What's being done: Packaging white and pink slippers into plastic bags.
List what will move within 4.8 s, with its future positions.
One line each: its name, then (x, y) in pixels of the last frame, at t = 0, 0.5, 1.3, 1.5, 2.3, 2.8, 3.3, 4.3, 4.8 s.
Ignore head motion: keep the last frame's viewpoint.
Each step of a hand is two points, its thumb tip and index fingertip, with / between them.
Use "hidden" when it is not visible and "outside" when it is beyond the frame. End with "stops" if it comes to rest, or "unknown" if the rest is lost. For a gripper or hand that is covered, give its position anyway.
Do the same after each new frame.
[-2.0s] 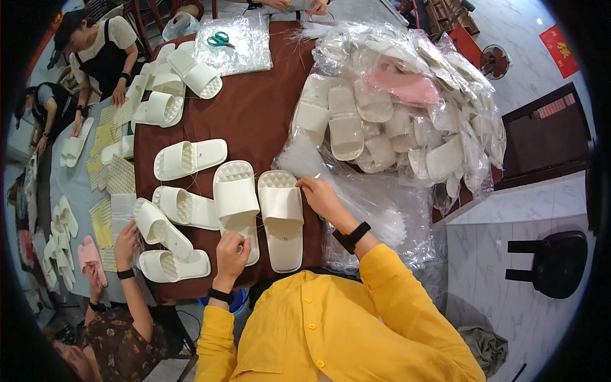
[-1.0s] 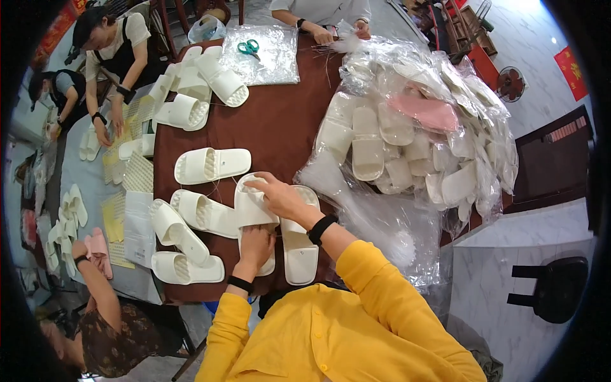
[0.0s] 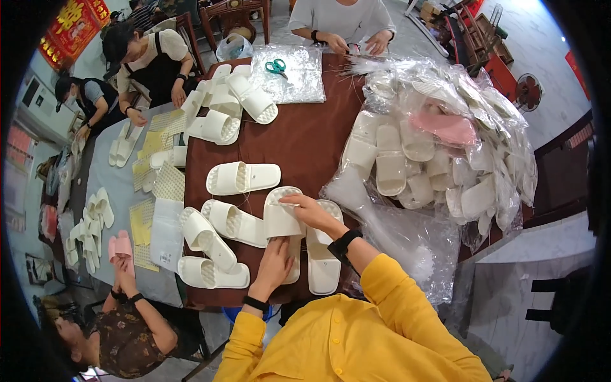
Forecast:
white slipper: (284, 232) (283, 232) (284, 232) (283, 233) (284, 241) (284, 241) (284, 241) (284, 241) (223, 251)
white slipper: (324, 247) (324, 247) (324, 247) (324, 247) (324, 247) (324, 247) (324, 247) (324, 247) (251, 237)
thin plastic tie: hidden hidden hidden hidden (303, 218) (308, 222) (308, 227) (314, 235) hidden
left hand: (292, 259)/(287, 238) (303, 242)/(295, 231) (302, 241)/(299, 240) (297, 246)/(294, 241) (298, 220)/(300, 216) (301, 226)/(303, 222) (304, 232)/(306, 227) (311, 239)/(311, 238) (168, 229)/(169, 225)
right hand: (296, 211)/(279, 201) (299, 200)/(294, 197) (283, 200)/(286, 200) (288, 196)/(291, 196) (306, 222)/(308, 209) (315, 222)/(316, 219) (312, 230)/(313, 225) (318, 239)/(321, 232) (384, 256)/(381, 247)

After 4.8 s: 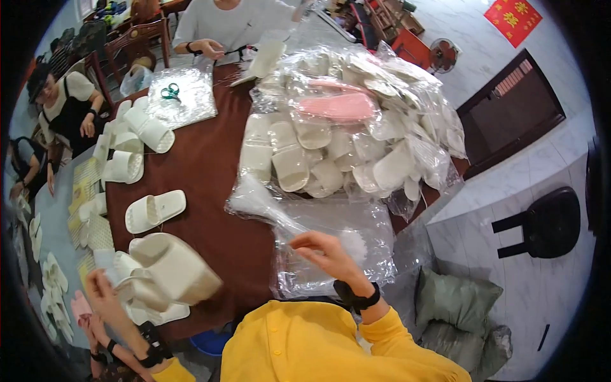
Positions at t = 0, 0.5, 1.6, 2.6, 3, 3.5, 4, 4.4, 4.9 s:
white slipper: (177, 265) (137, 236) stops
white slipper: (392, 166) (392, 166) (271, 233) (264, 232) (260, 230) (244, 230) (126, 204) (194, 257) (200, 258)
white slipper: hidden hidden (265, 274) (271, 275) (269, 270) (261, 276) (178, 235) (236, 241) (242, 242)
clear plastic bag: (393, 172) (393, 172) (256, 252) (255, 256) (255, 254) (250, 254) (298, 236) (323, 237) (316, 241)
left hand: (101, 275)/(101, 271) (234, 274)/(236, 261) (212, 264)/(209, 248) (233, 276)/(230, 266) (227, 249)/(227, 241) (212, 251)/(218, 254) (108, 235)/(113, 242) (226, 277)/(229, 265) (270, 274)/(275, 255)
right hand: (299, 253)/(293, 244) (355, 194)/(359, 178) (319, 243)/(314, 231) (309, 233)/(310, 230) (306, 234)/(307, 235) (301, 233)/(299, 234) (386, 207)/(381, 204) (393, 236)/(398, 224) (368, 242)/(378, 220)

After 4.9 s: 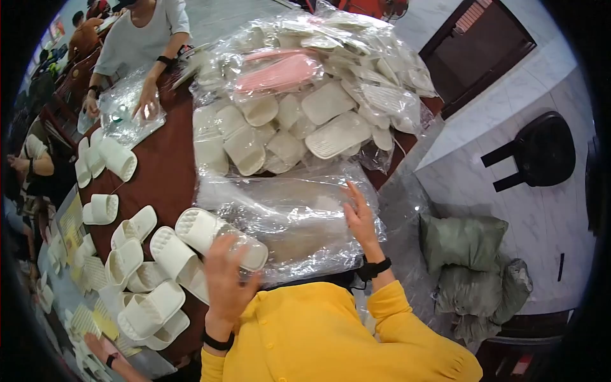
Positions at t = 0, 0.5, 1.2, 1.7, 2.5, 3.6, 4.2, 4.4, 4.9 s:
clear plastic bag: (291, 218) (310, 215) (313, 215) (310, 224) stops
bagged bundle of white plastic ties: (267, 212) (267, 212) (285, 175) (305, 185) (283, 199) (279, 201) (273, 196) stops
thin plastic tie: hidden hidden hidden hidden hidden (394, 201) (316, 241) (267, 295) (260, 229)
left hand: (244, 267)/(241, 247) (292, 255)/(295, 227) (299, 263)/(318, 247) (312, 251)/(317, 223) (284, 248)/(286, 225) (280, 236)/(287, 209) (271, 241)/(273, 222) (268, 294)/(269, 283) (231, 308)/(230, 308)
right hand: (346, 205)/(351, 180) (341, 228)/(344, 203) (345, 150)/(336, 136) (367, 182)/(365, 166) (363, 201)/(362, 192) (424, 200)/(423, 199) (356, 233)/(354, 225) (280, 291)/(271, 297) (267, 214)/(266, 211)

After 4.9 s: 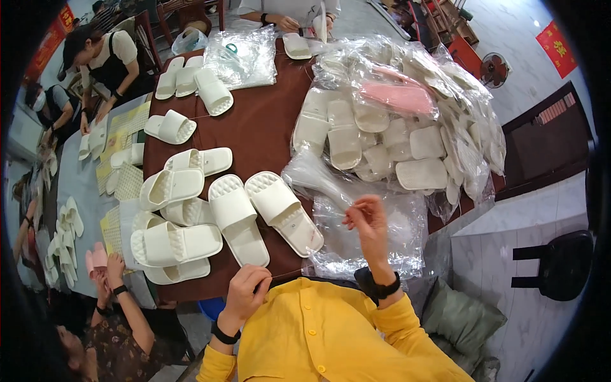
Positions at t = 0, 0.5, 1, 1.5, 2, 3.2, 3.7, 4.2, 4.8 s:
white slipper: (238, 221) (238, 221) (237, 220) (238, 220) (238, 222) (242, 227) (246, 237) stops
thin plastic tie: (342, 220) (288, 223) (280, 197) (272, 170) (269, 180) (250, 201) (260, 206) (263, 204) (265, 209)
left hand: (269, 279)/(268, 278) (270, 283)/(265, 283) (263, 252)/(258, 253) (259, 231)/(254, 231) (265, 228)/(259, 228) (251, 235)/(252, 220) (261, 210)/(260, 202) (260, 209)/(261, 208) (260, 209)/(260, 209)
right hand: (354, 209)/(355, 206) (296, 228)/(294, 220) (283, 239)/(279, 216) (279, 179)/(278, 173) (276, 180)/(273, 175) (267, 198)/(253, 193) (276, 209)/(261, 203) (274, 200)/(278, 187) (269, 209)/(271, 205)

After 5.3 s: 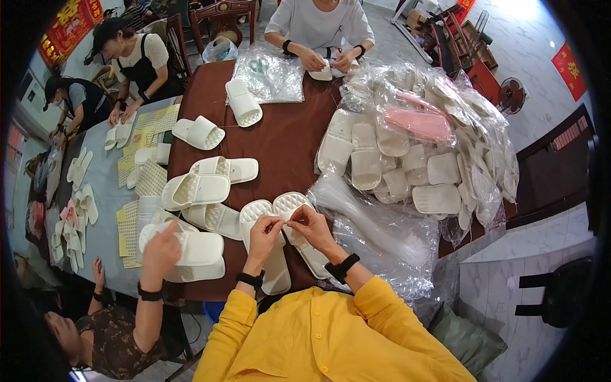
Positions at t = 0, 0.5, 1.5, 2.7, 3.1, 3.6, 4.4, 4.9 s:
white slipper: (265, 246) (265, 246) (263, 245) (199, 261) (207, 260) stops
white slipper: (305, 235) (305, 235) (306, 232) (224, 221) (224, 222) (215, 214) (208, 213) (208, 213)
white slipper: (337, 143) (337, 143) (337, 143) (337, 143) (321, 153) (320, 155) (251, 210) (252, 173)
white slipper: (365, 156) (365, 156) (365, 156) (365, 156) (351, 165) (348, 170) (275, 226) (256, 209)
clear plastic bag: (350, 149) (350, 149) (350, 149) (349, 147) (339, 156) (335, 158) (291, 208) (156, 228)
left hand: (282, 223)/(282, 222) (281, 223)/(281, 222) (277, 228)/(277, 227) (264, 265)/(267, 250) (289, 246)/(289, 235) (256, 259)/(257, 240) (221, 226)/(244, 221) (99, 219)/(117, 196)

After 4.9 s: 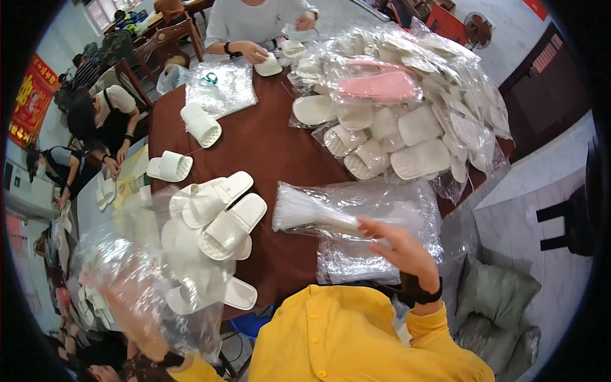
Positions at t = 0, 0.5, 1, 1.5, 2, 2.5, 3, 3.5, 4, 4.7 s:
clear plastic bag: (148, 272) (240, 192) (375, 228) (375, 222) (381, 230) (378, 237) stops
bagged bundle of white plastic ties: (336, 216) (336, 216) (336, 216) (336, 216) (358, 193) (382, 194) (360, 181) (362, 193) (346, 190) (346, 190)
left hand: (101, 280)/(109, 254) (246, 253)/(253, 208) (369, 288)/(380, 233) (357, 269)/(373, 248) (350, 276)/(365, 263) (365, 263)/(374, 245) (347, 247)/(349, 220) (347, 245)/(337, 207) (339, 245)/(340, 214) (345, 239)/(358, 209)
right hand: (365, 250)/(357, 224) (361, 276)/(359, 233) (406, 239)/(405, 212) (400, 231)/(396, 211) (418, 180)/(408, 162) (431, 219)/(434, 199) (408, 210)/(411, 196) (405, 232)/(413, 217) (419, 230)/(420, 222) (418, 233)/(417, 231)

